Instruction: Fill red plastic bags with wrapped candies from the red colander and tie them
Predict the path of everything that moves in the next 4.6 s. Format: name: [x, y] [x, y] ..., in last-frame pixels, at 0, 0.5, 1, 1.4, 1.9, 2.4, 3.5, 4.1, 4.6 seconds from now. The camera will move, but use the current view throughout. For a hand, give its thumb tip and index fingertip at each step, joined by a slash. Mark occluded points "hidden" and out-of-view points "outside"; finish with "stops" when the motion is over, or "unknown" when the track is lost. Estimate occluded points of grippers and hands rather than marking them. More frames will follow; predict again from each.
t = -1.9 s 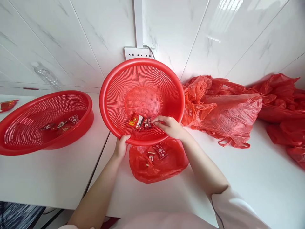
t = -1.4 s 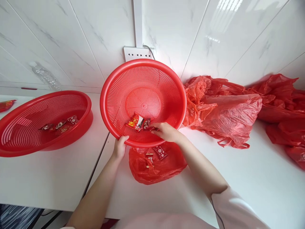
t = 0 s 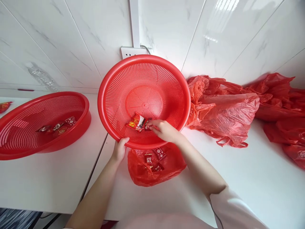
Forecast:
small round red colander: [144, 102] [143, 103] [138, 102] [141, 102] [146, 105] [142, 103] [142, 103] [139, 104] [131, 105]
small red and white candy: [148, 126] [144, 132] [155, 132] [173, 173] stops
dark red candy with white label: hidden [146, 123] [146, 123] [146, 123] [148, 136] [151, 134] [166, 163] stops
red and yellow snack packet: [136, 122] [136, 122] [136, 122] [136, 122] [136, 122] [136, 122] [150, 122] [150, 127] [161, 133]
left hand: [128, 137]/[129, 129] [128, 137]/[129, 129] [125, 135]/[125, 129] [127, 136]/[128, 129] [126, 137]/[128, 129] [124, 136]/[126, 130] [125, 136]/[127, 131] [124, 135]/[126, 131] [119, 133]/[119, 131]
right hand: [151, 128]/[145, 127] [142, 143]/[139, 138] [156, 129]/[150, 128] [154, 128]/[150, 127] [148, 145]/[142, 132] [157, 129]/[152, 128] [151, 123]/[147, 120] [149, 131]/[146, 129] [157, 135]/[159, 133]

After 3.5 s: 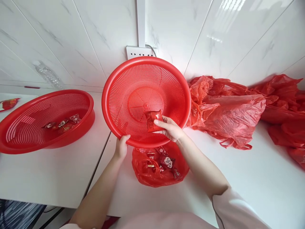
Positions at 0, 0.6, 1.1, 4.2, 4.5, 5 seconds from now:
small round red colander: [146, 102] [144, 102] [135, 103] [141, 107] stops
red plastic bag: [159, 166] [159, 166] [159, 166] [159, 166] [166, 161] [171, 155]
red and yellow snack packet: [154, 121] [154, 125] [165, 131] hidden [165, 156] hidden
left hand: [129, 134]/[131, 129] [128, 133]/[130, 129] [123, 131]/[123, 129] [124, 133]/[121, 124] [150, 167]/[155, 160] [112, 129]/[120, 133]
right hand: [155, 121]/[151, 119] [153, 130]/[150, 127] [161, 134]/[163, 132] [137, 163]/[126, 156] [187, 145]/[182, 130] [231, 101]/[223, 116]

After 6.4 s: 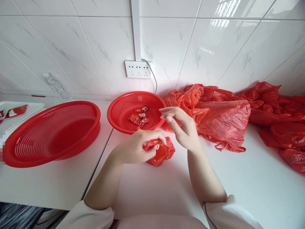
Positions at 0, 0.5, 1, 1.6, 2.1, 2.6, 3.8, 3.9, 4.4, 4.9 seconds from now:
red plastic bag: [161, 151] [157, 149] [159, 150] [166, 162] hidden hidden hidden hidden hidden hidden
red plastic bag: hidden hidden hidden hidden hidden hidden [160, 127] [159, 127] [163, 139] [164, 144]
left hand: [154, 144]/[164, 144] [154, 131]/[159, 130] [138, 145]/[134, 148] [143, 146]/[141, 148] [142, 147]/[140, 152] [148, 152]/[147, 157] [152, 125]/[152, 112] [148, 126]/[151, 117] [136, 142]/[140, 137] [154, 147]/[155, 153]
right hand: [167, 123]/[160, 123] [165, 122]/[163, 125] [190, 129]/[190, 133] [179, 164]/[172, 142] unknown

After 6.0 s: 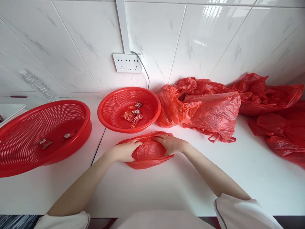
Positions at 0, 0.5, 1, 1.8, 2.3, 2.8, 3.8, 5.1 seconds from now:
small round red colander: [129, 109] [129, 109] [130, 110] [132, 105] [140, 101] [131, 100] [131, 106] [130, 105]
red plastic bag: [147, 151] [141, 153] stops
dark red dotted packet: [137, 118] [137, 118] [137, 118] hidden hidden hidden [145, 133] [147, 156]
dark brown candy packet: hidden hidden hidden [142, 122] [142, 122] [142, 122] hidden [143, 135]
left hand: [136, 159]/[144, 144] [129, 123]/[141, 135] [132, 134]/[136, 131] [132, 138]/[135, 134] [129, 136]/[136, 143] [116, 129]/[123, 127] [125, 135]/[128, 130] [125, 136]/[127, 131]
right hand: [164, 156]/[152, 139] [149, 127]/[146, 118] [153, 139]/[148, 129] [153, 118]/[154, 109] [175, 105]/[176, 110] [169, 105]/[168, 103] [146, 140]/[144, 138] [142, 139]/[139, 133]

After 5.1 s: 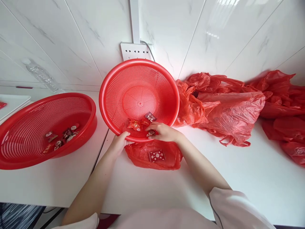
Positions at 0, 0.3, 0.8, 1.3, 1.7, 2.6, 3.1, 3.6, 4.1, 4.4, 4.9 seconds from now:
dark brown candy packet: [151, 133] [151, 125] [153, 124] [146, 152] stops
small orange-red candy: hidden hidden [145, 122] [145, 122] [146, 128] [156, 116] [153, 123] [155, 149] stops
red and yellow snack packet: [135, 125] [135, 125] [135, 125] [135, 125] [135, 125] [135, 125] [135, 125] [138, 126] [145, 124] [148, 121] [155, 136]
right hand: [149, 137]/[146, 131] [151, 128]/[148, 124] [153, 126]/[151, 121] [151, 125]/[151, 128] [145, 134]/[142, 124] [156, 117]/[154, 114] [155, 124]/[151, 123] [140, 137]/[139, 123] [145, 125]/[144, 127] [150, 122]/[148, 124] [159, 139]/[154, 134]

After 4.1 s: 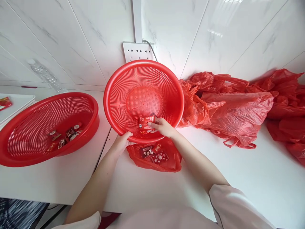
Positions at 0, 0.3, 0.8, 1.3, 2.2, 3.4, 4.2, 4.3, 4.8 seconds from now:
red and yellow snack packet: [147, 124] [150, 121] [157, 136] [159, 152] stops
small orange-red candy: hidden hidden [147, 124] [147, 124] [147, 130] [150, 138] [149, 158] stops
dark red candy with white label: [154, 116] [154, 116] [154, 116] [154, 116] [154, 116] [154, 116] [153, 131] [149, 129] [151, 124]
right hand: [147, 124]/[146, 126] [152, 122]/[149, 124] [161, 139]/[156, 134] [162, 144]/[158, 140] [150, 129]/[145, 126] [151, 137]/[148, 137] [151, 135]/[146, 130] [151, 133]/[145, 128] [156, 128]/[149, 120]

